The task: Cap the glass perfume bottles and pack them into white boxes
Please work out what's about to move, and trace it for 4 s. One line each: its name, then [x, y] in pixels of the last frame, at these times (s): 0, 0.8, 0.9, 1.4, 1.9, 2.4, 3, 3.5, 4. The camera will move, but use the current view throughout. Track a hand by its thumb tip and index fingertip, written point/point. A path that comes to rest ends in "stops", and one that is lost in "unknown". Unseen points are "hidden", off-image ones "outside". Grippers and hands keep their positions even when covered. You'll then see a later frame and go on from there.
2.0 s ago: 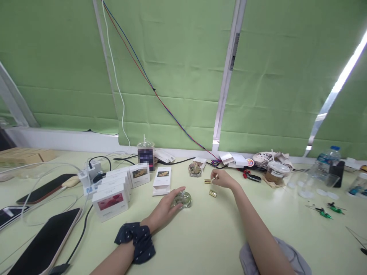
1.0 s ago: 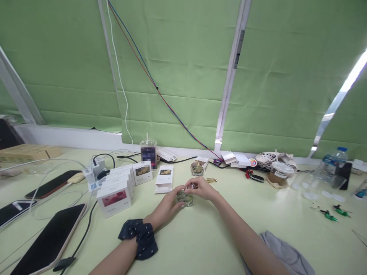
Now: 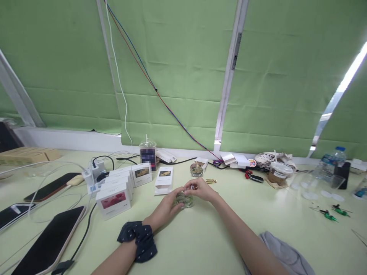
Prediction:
silver perfume cap: [193, 187] [191, 183] [190, 182] [185, 184] [186, 187] [186, 188] [188, 189] [184, 193] [184, 193]
right hand: [182, 195]/[183, 192] [187, 185]/[188, 183] [187, 185]/[188, 184] [182, 190]/[185, 182] [181, 195]/[185, 187] [181, 196]/[186, 189] [183, 196]/[185, 186] [191, 179]/[193, 181] [208, 171]/[203, 165]

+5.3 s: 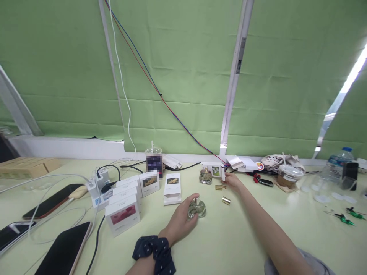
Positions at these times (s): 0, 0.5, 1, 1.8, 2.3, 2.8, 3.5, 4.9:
round pale green glass perfume bottle: [197, 209] [198, 209] [197, 207] [198, 203] stops
silver perfume cap: [196, 201] [197, 199] [197, 196] [198, 192] stops
white perfume box with green flower picture: [213, 170] [218, 169] [218, 169] [231, 176] [221, 195] [221, 205] [225, 209] [205, 186]
left hand: [195, 215]/[198, 196] [195, 214]/[198, 194] [196, 211]/[193, 187] [197, 207]/[194, 186] [208, 212]/[203, 193] [215, 218]/[210, 197] [218, 235]/[218, 216] [200, 206]/[197, 199]
right hand: [222, 180]/[220, 175] [221, 178]/[223, 176] [225, 169]/[224, 170] [243, 176]/[243, 176] [233, 188]/[229, 185] [230, 190]/[227, 190] [228, 190]/[227, 191] [219, 212]/[213, 200]

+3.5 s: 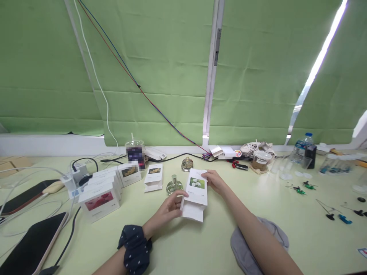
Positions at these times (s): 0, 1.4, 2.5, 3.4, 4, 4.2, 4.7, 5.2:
white perfume box with green flower picture: [196, 191] [177, 172] [177, 171] [176, 172] [176, 172] [176, 171] [179, 176] [192, 200]
left hand: [185, 212]/[188, 197] [171, 189]/[170, 184] [173, 191]/[171, 187] [168, 190]/[170, 186] [168, 192]/[170, 190] [170, 192]/[170, 190] [177, 193]/[170, 179] [188, 213]/[190, 195]
right hand: [201, 176]/[201, 177] [186, 192]/[183, 183] [185, 188]/[184, 185] [183, 191]/[182, 184] [182, 190]/[181, 187] [181, 192]/[182, 189] [201, 169]/[198, 163] [218, 166]/[222, 165]

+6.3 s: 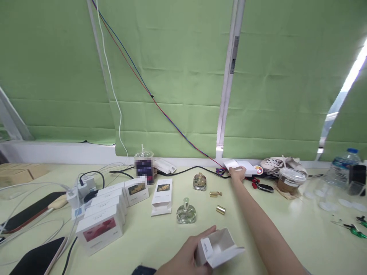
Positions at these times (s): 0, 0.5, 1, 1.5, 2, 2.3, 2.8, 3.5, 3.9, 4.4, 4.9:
white perfume box with green flower picture: [217, 251] [216, 249] [216, 255] [216, 251] [212, 249] [210, 247] [211, 241] [210, 247] [210, 248] [211, 250] [212, 251]
white cardboard box insert: hidden [241, 182] [251, 205] [262, 207] [268, 198] [269, 191] [272, 234] hidden hidden hidden hidden
left hand: [211, 272]/[211, 227] outside/[217, 223] outside/[217, 223] outside/[202, 212] [214, 271]/[198, 208] [205, 256]/[202, 220] [200, 250]/[198, 231] [200, 247]/[197, 225] [200, 245]/[195, 227] [201, 246]/[197, 227] [202, 249]/[198, 227]

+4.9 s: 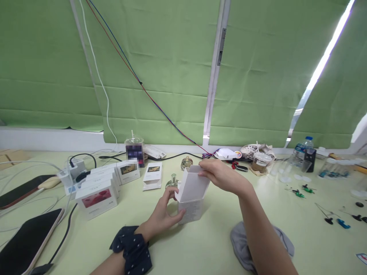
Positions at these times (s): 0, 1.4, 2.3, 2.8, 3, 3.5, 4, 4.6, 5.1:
round pale green glass perfume bottle: [171, 185] [171, 185] [171, 185] [171, 185] [171, 185] [171, 185] [178, 177] [163, 181] [163, 189]
silver perfume cap: [174, 177] [174, 177] [174, 177] [174, 177] [174, 177] [174, 177] [183, 169] [175, 169] [172, 173]
white perfume box with green flower picture: [190, 209] [186, 203] [184, 204] [183, 201] [182, 201] [153, 201] [156, 210] [162, 211] [160, 209]
white cardboard box insert: [193, 184] [182, 189] [181, 191] [180, 192] [179, 192] hidden hidden hidden hidden
left hand: [183, 208]/[180, 193] [178, 208]/[179, 191] [172, 193]/[173, 197] [181, 202]/[173, 197] [180, 204]/[171, 198] [149, 199]/[143, 191] [153, 201]/[149, 191] [159, 204]/[154, 193] [161, 206]/[153, 190]
right hand: [201, 171]/[208, 177] [191, 194]/[193, 199] [186, 199]/[195, 201] [188, 205]/[190, 199] [186, 203]/[188, 196] [176, 194]/[173, 174] [180, 181]/[183, 168] [168, 183]/[180, 167] [166, 189]/[175, 170]

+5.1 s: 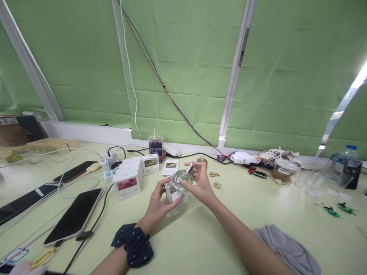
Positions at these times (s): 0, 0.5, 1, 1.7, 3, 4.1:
round pale green glass perfume bottle: [182, 180] [183, 184] [179, 186] [176, 188] [179, 187] hidden
silver perfume cap: [190, 168] [190, 174] [187, 177] [185, 182] hidden hidden
left hand: [178, 197]/[172, 182] [182, 198]/[178, 181] [179, 196]/[176, 183] [178, 193]/[175, 185] [177, 195]/[175, 183] [171, 187]/[168, 189]
right hand: [183, 182]/[192, 166] [177, 187]/[186, 177] [184, 184]/[180, 174] [180, 187]/[181, 181] [196, 187]/[187, 185] [187, 181]/[188, 178]

